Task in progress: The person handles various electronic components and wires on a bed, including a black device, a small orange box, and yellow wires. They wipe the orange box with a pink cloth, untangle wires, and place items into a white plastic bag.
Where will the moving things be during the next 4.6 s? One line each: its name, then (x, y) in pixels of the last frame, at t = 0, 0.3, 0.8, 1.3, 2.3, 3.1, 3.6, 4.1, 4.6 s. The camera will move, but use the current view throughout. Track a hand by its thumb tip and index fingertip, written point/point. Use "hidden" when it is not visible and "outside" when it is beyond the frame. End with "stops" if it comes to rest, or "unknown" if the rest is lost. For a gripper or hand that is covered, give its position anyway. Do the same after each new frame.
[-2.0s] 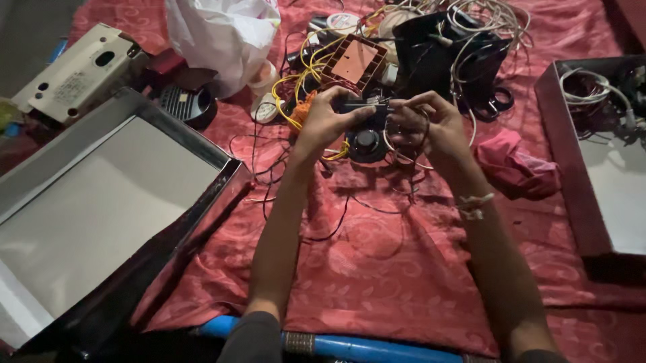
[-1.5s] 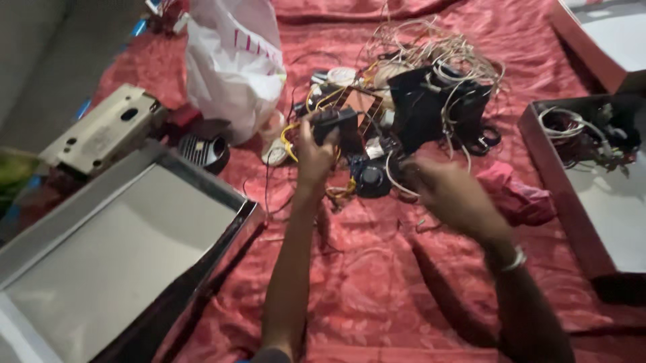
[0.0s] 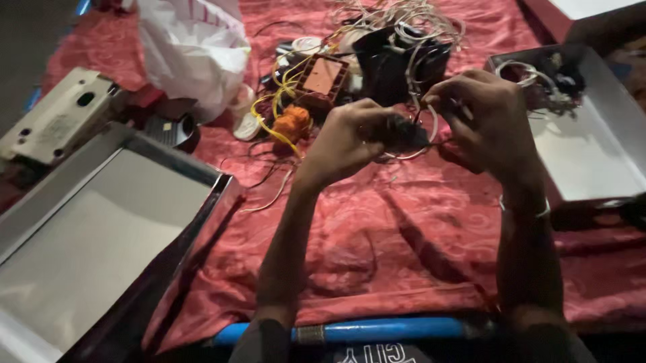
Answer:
black power adapter with cord: (404, 134) (430, 120) (369, 85) (365, 99) (374, 139) (352, 129) (375, 139) (343, 112) (378, 143)
left hand: (393, 145)/(407, 116) (406, 132)/(410, 90) (348, 95)/(343, 62) (356, 115)/(343, 93) (358, 139)/(352, 129) (345, 137)/(345, 115) (367, 153)/(370, 130) (324, 128)/(325, 104) (361, 154)/(373, 133)
right hand: (435, 100)/(434, 97) (440, 116)/(438, 88) (468, 98)/(445, 71) (388, 145)/(386, 141) (370, 137)/(367, 136) (376, 128)/(373, 138) (386, 128)/(388, 128) (349, 163)/(353, 155) (398, 112)/(396, 107)

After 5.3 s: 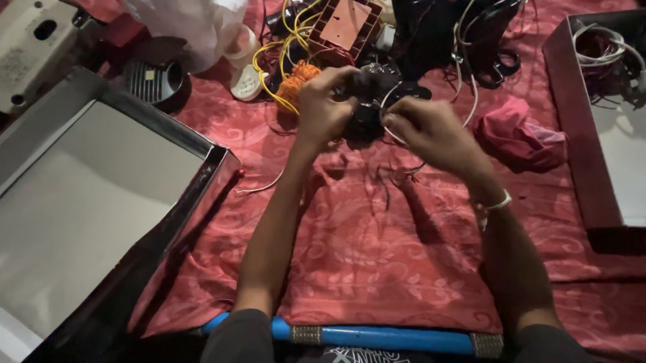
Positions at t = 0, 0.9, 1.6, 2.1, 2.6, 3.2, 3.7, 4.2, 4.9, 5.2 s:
black power adapter with cord: (371, 83) (413, 106) (419, 102) (398, 87) (429, 125) (398, 87) (427, 122) (381, 65) (385, 89) (381, 81)
left hand: (356, 96)/(356, 71) (381, 119)/(397, 89) (394, 118)/(400, 83) (384, 108)/(381, 80) (404, 136)/(417, 103) (381, 100)/(376, 69) (403, 135)/(410, 107) (371, 80)/(358, 57) (360, 86)/(367, 80) (355, 82)/(355, 80)
right hand: (390, 121)/(388, 126) (454, 65)/(450, 75) (413, 103)/(411, 90) (409, 106)/(409, 111) (431, 80)/(430, 83) (406, 118)/(407, 125) (426, 89)/(426, 89) (382, 125)/(374, 118) (389, 130)/(390, 132) (379, 146)/(372, 142)

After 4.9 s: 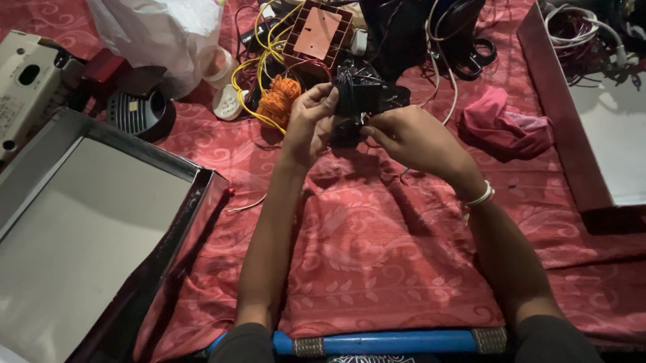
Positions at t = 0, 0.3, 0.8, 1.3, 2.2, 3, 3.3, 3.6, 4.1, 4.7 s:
black power adapter with cord: (357, 93) (353, 85) (375, 111) (367, 114) (382, 127) (392, 130) (392, 129) (391, 128) (386, 128) (367, 127)
left hand: (332, 92)/(340, 85) (328, 88)/(329, 86) (358, 107)/(355, 98) (359, 112)/(358, 98) (359, 120)/(362, 104) (366, 127)/(368, 108) (369, 121)/(375, 106) (366, 120)/(373, 105) (359, 115)/(372, 100) (346, 117)/(363, 101)
right hand: (364, 133)/(367, 134) (357, 150)/(351, 146) (390, 108)/(392, 103) (382, 113)/(383, 107) (400, 120)/(388, 116) (399, 100)/(402, 94) (402, 101)/(403, 84) (403, 117)/(400, 89) (404, 118)/(396, 94) (393, 130)/(386, 113)

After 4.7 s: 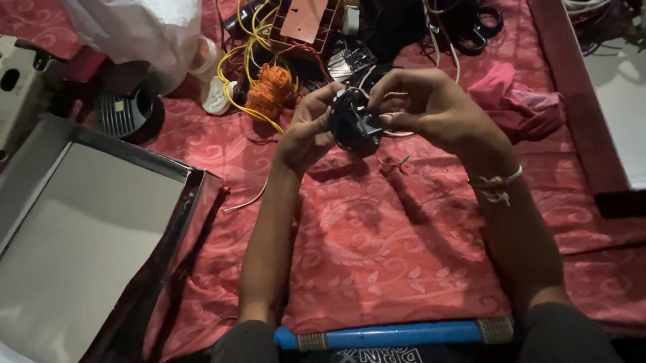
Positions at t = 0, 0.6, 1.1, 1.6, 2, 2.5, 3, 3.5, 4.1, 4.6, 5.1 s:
black power adapter with cord: (354, 121) (339, 115) (340, 74) (345, 75) (344, 69) (340, 74) (415, 42) outside outside outside hidden
small round black speaker: hidden hidden hidden hidden (339, 117) (339, 117) (339, 117) (339, 117) (339, 117) (339, 117) (326, 112)
left hand: (331, 111)/(350, 92) (319, 109)/(342, 81) (325, 84)/(338, 72) (309, 76)/(327, 66) (322, 83)/(320, 58) (323, 82)/(316, 66) (361, 97)/(357, 64) (362, 105)/(371, 99) (352, 97)/(357, 93) (327, 109)/(316, 86) (330, 128)/(315, 85)
right hand: (381, 124)/(372, 105) (365, 115)/(359, 97) (367, 94)/(374, 87) (362, 113)/(366, 108) (366, 103)/(368, 93) (359, 100)/(369, 70) (425, 58)/(421, 46) outside outside (558, 17)/(567, 11) (386, 90)/(389, 59)

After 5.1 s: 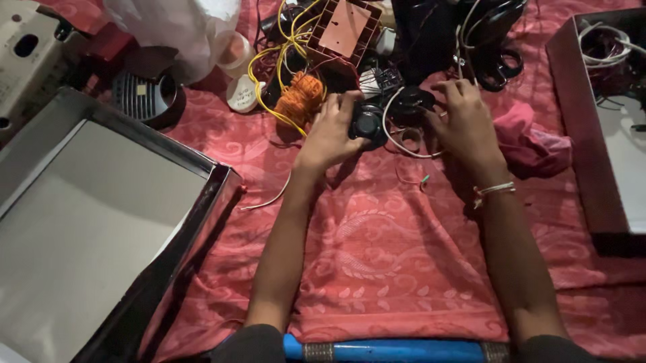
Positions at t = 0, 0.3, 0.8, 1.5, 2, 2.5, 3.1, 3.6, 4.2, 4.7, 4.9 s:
orange switch box with white face: (344, 30) (344, 30) (344, 30) (355, 43) (368, 70) (376, 66) (409, 44) (449, 31) (306, 54) (151, 53) (209, 54)
pink cloth: (531, 141) (531, 141) (531, 141) (531, 141) (531, 141) (531, 141) (531, 141) (531, 141) (531, 141) (531, 141) (516, 149)
small round black speaker: (367, 124) (367, 122) (374, 117) (382, 127) stops
small round black speaker: (409, 105) (405, 106) (404, 113) (421, 101) stops
left hand: (365, 141)/(358, 96) (367, 138)/(360, 102) (383, 114)/(367, 89) (400, 137)/(391, 103) (360, 97)/(353, 116) (347, 109)/(361, 95) (358, 111)/(357, 64) (371, 156)/(363, 156) (315, 78)/(310, 62) (173, 100)/(173, 60) (227, 85)/(230, 62)
right hand: (429, 113)/(437, 84) (419, 119)/(418, 98) (398, 112)/(404, 95) (397, 108)/(391, 108) (368, 151)/(371, 142) (414, 95)/(411, 99) (409, 96)/(413, 73) (435, 91)/(444, 61) (430, 94)/(433, 82) (515, 123)/(536, 109) (516, 151)/(518, 134)

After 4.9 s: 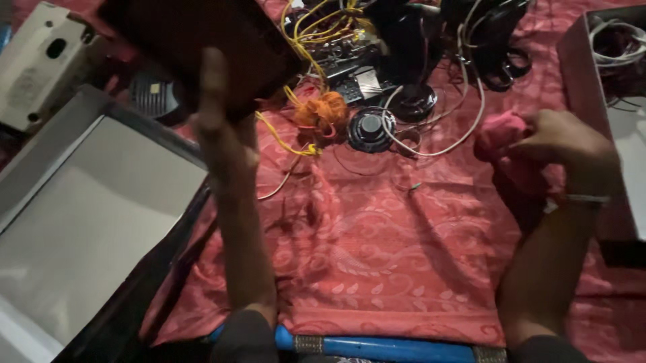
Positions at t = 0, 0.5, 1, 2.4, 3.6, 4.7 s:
orange switch box with white face: (202, 50) (385, 70) (385, 103) (373, 141) (329, 77) (379, 112)
pink cloth: (513, 146) (399, 70) (412, 60) (385, 123) (403, 126) (440, 105)
left hand: (211, 82)/(216, 58) (386, 116)/(381, 74) (393, 134)/(390, 93) (379, 164)/(384, 99) (317, 93)/(345, 79) (381, 126)/(358, 94)
right hand: (509, 148)/(511, 131) (397, 116)/(383, 85) (395, 104)/(394, 101) (366, 144)/(364, 101) (399, 106)/(396, 115) (458, 83)/(456, 60)

